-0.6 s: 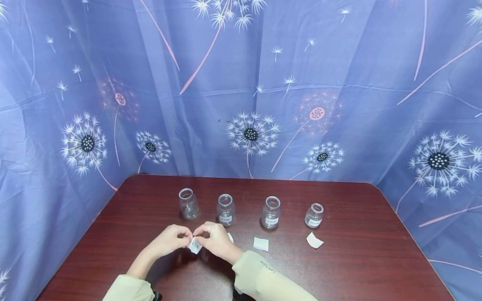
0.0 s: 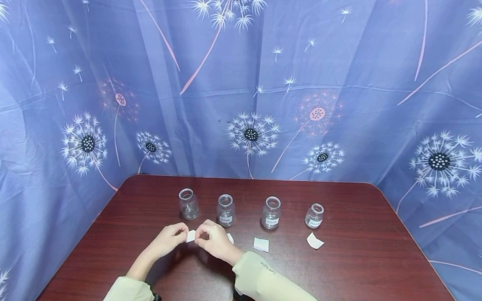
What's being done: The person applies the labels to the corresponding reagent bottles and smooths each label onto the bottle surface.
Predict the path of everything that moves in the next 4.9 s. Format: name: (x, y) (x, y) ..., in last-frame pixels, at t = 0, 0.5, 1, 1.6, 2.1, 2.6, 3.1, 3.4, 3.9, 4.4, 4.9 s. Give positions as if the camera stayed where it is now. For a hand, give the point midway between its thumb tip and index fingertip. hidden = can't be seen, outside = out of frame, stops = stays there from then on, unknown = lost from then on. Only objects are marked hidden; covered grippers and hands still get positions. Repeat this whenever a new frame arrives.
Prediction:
small white printed label: (195, 241) (196, 238) (199, 238) (201, 243) (197, 239) (191, 228) (187, 216) (187, 214) stops
left hand: (189, 237) (181, 232) (175, 238) (198, 235) (194, 236) (187, 231) (184, 220) (184, 216) (183, 213) (188, 203) (189, 205)
right hand: (199, 241) (203, 238) (206, 236) (205, 236) (205, 233) (202, 226) (195, 219) (194, 219) (196, 216) stops

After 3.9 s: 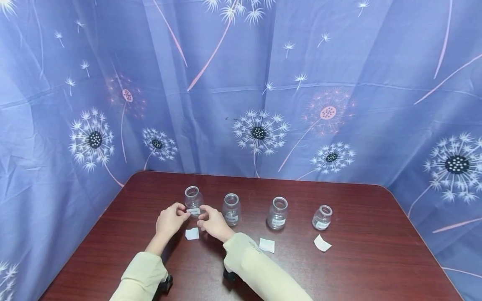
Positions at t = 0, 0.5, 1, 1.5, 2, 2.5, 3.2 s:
small white printed label: (194, 212) (194, 212) (196, 214) (195, 222) stops
clear glass reagent bottle: (194, 202) (194, 203) (195, 205) (194, 212) stops
left hand: (189, 211) (194, 201) (194, 203) (194, 211) (191, 212) stops

